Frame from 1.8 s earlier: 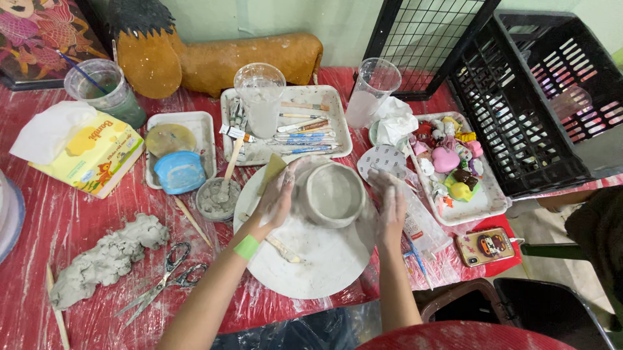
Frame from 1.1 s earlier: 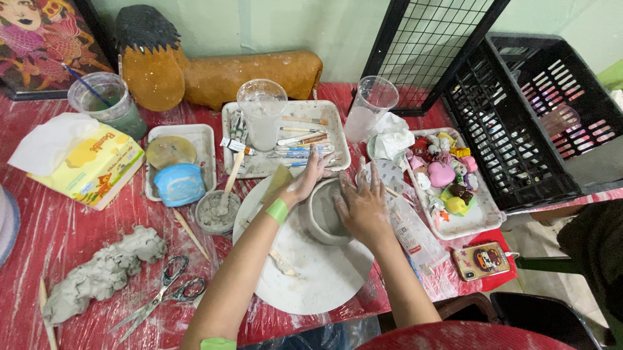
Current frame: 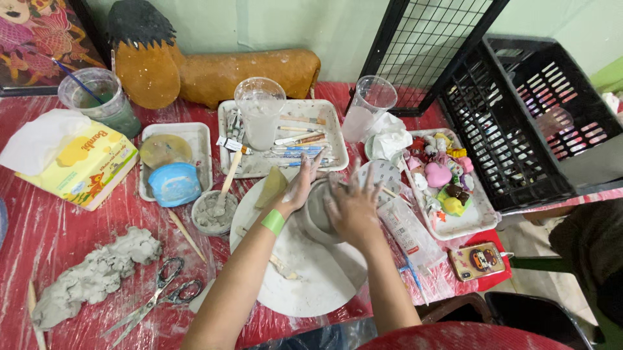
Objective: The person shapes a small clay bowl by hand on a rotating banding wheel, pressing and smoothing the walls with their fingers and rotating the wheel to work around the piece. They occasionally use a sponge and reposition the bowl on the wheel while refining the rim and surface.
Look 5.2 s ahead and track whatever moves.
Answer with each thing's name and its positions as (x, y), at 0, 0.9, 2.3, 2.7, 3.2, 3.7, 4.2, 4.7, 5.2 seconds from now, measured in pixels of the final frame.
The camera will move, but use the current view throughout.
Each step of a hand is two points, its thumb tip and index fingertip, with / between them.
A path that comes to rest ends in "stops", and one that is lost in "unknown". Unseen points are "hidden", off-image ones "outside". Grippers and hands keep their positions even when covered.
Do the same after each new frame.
left hand: (303, 155)/(324, 149) (302, 161)/(324, 150) (301, 165)/(320, 155) (299, 167)/(321, 152) (298, 168)/(316, 150) (299, 165)/(315, 148) (289, 161)/(306, 143) (293, 166)/(304, 144) (298, 167)/(305, 145)
right hand: (328, 200)/(330, 178) (331, 186)/(333, 173) (329, 201)/(341, 176) (332, 192)/(336, 170) (324, 204)/(325, 180) (325, 196)/(322, 177) (327, 201)/(322, 180) (325, 191)/(329, 173) (335, 190)/(336, 175)

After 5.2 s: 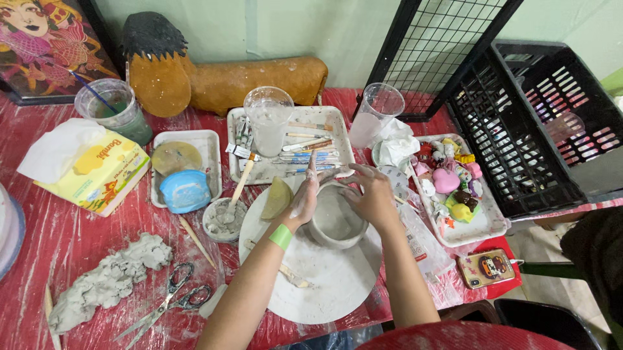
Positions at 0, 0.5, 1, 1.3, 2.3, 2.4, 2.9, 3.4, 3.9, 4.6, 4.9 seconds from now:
grey clay bowl: (337, 215) (337, 214) (335, 216) (335, 214) (332, 213) (331, 211) (298, 198) (298, 198) (298, 198) (295, 201) (296, 205)
white round banding wheel: (310, 252) (310, 252) (310, 252) (310, 252) (310, 252) (310, 252) (307, 250) (311, 239) stops
yellow half-round sponge: (276, 198) (276, 198) (276, 198) (276, 198) (276, 198) (276, 198) (271, 195) (260, 253) (275, 280) stops
left hand: (306, 171)/(313, 149) (306, 179)/(319, 149) (307, 183)/(324, 152) (304, 179)/(321, 147) (334, 256)/(308, 171) (337, 253)/(310, 172) (301, 255)/(284, 184) (271, 262)/(249, 227) (286, 233)/(242, 186) (295, 240)/(255, 164) (301, 245)/(266, 167)
right hand: (342, 194)/(343, 179) (379, 178)/(368, 163) (378, 200)/(364, 177) (391, 197)/(379, 170) (374, 188)/(356, 177) (368, 191)/(352, 174) (396, 223)/(383, 199) (379, 220)/(377, 217) (345, 205)/(346, 184) (348, 185)/(336, 162) (352, 186)/(336, 164)

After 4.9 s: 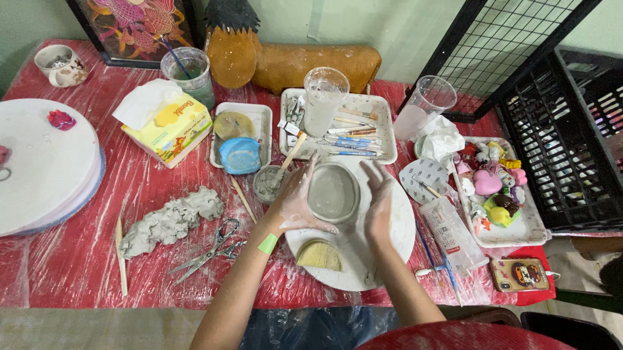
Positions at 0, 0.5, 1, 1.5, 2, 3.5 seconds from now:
grey clay bowl: (333, 192) (333, 190) (331, 192) (331, 194) (321, 208) (321, 208)
left hand: (333, 232)/(310, 153) (337, 228)/(319, 155) (307, 189)/(303, 159) (303, 182)/(309, 152) (266, 226)/(278, 183) (309, 254)/(299, 191)
right hand: (392, 181)/(377, 159) (362, 179)/(355, 163) (364, 164)/(338, 150) (384, 171)/(367, 143) (408, 181)/(398, 156) (398, 254)/(406, 221)

